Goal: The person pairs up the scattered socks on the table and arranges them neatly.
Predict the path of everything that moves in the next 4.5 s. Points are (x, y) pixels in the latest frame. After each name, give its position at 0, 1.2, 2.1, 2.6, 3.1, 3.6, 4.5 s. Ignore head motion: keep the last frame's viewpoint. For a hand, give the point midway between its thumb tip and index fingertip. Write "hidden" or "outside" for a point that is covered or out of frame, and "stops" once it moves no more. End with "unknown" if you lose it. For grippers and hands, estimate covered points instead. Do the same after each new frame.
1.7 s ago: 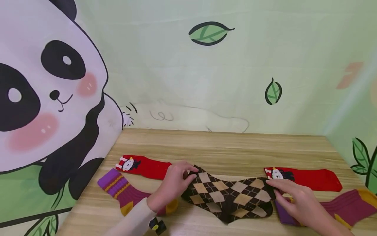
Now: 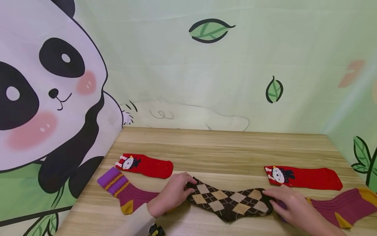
left hand: (193, 181) (193, 183) (193, 183) (193, 183) (195, 184) (204, 189) (204, 197)
right hand: (257, 191) (255, 196) (255, 195) (255, 195) (251, 193) (240, 193) (237, 202)

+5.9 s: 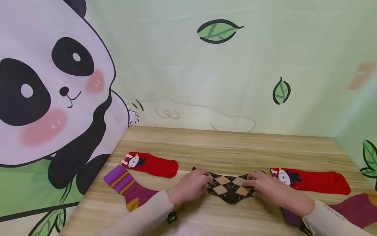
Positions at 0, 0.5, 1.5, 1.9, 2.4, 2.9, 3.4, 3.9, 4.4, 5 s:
brown argyle socks: (230, 187) (229, 177) (226, 161) (225, 153) (224, 146) (224, 141) stops
left hand: (207, 183) (206, 174) (202, 158) (203, 151) (202, 145) stops
right hand: (241, 185) (239, 174) (236, 159) (235, 154) (235, 149) (233, 146) (234, 145) (234, 145) (234, 145) (227, 141)

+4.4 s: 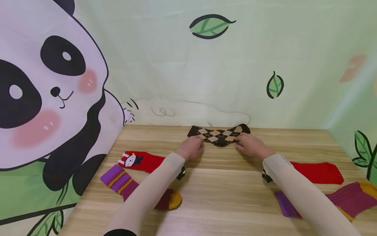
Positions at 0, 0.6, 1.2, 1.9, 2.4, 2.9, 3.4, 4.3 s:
left hand: (199, 145) (200, 143) (185, 144) (165, 145) (154, 145) (145, 148) (142, 152) (141, 154)
right hand: (230, 141) (223, 137) (205, 136) (183, 140) (174, 146) (168, 152) (164, 156) (165, 161)

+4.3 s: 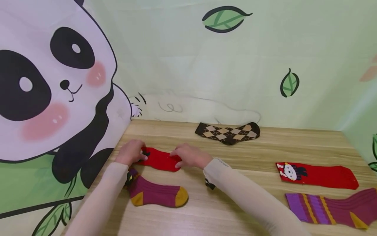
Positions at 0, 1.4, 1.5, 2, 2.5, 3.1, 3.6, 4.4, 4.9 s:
left hand: (148, 150) (148, 150) (148, 150) (147, 150) (147, 150) (144, 153) (140, 148) (139, 144) (140, 144)
right hand: (172, 158) (172, 158) (172, 158) (172, 159) (170, 159) (171, 158) (170, 157) (172, 150) (174, 150)

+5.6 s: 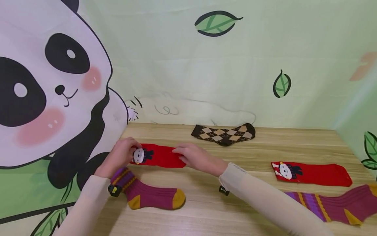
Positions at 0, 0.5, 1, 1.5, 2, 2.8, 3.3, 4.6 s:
red sock with bunny design: (157, 156) (164, 157) (176, 158) (190, 160) (205, 164) (224, 174) (231, 182) (231, 196)
left hand: (141, 146) (146, 147) (156, 150) (168, 153) (180, 157) (195, 164) (201, 171) (202, 184)
right hand: (175, 153) (183, 153) (195, 155) (210, 156) (223, 159) (241, 168) (248, 176) (248, 190)

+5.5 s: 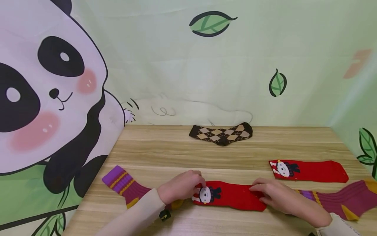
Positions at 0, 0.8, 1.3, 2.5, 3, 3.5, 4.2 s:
red sock with bunny design: (229, 195) (230, 197) (237, 200) stops
left hand: (200, 184) (206, 182) (220, 166) (254, 151) (271, 153) (272, 157) (273, 166)
right hand: (246, 191) (250, 185) (260, 171) (289, 155) (298, 157) (306, 159) (308, 161)

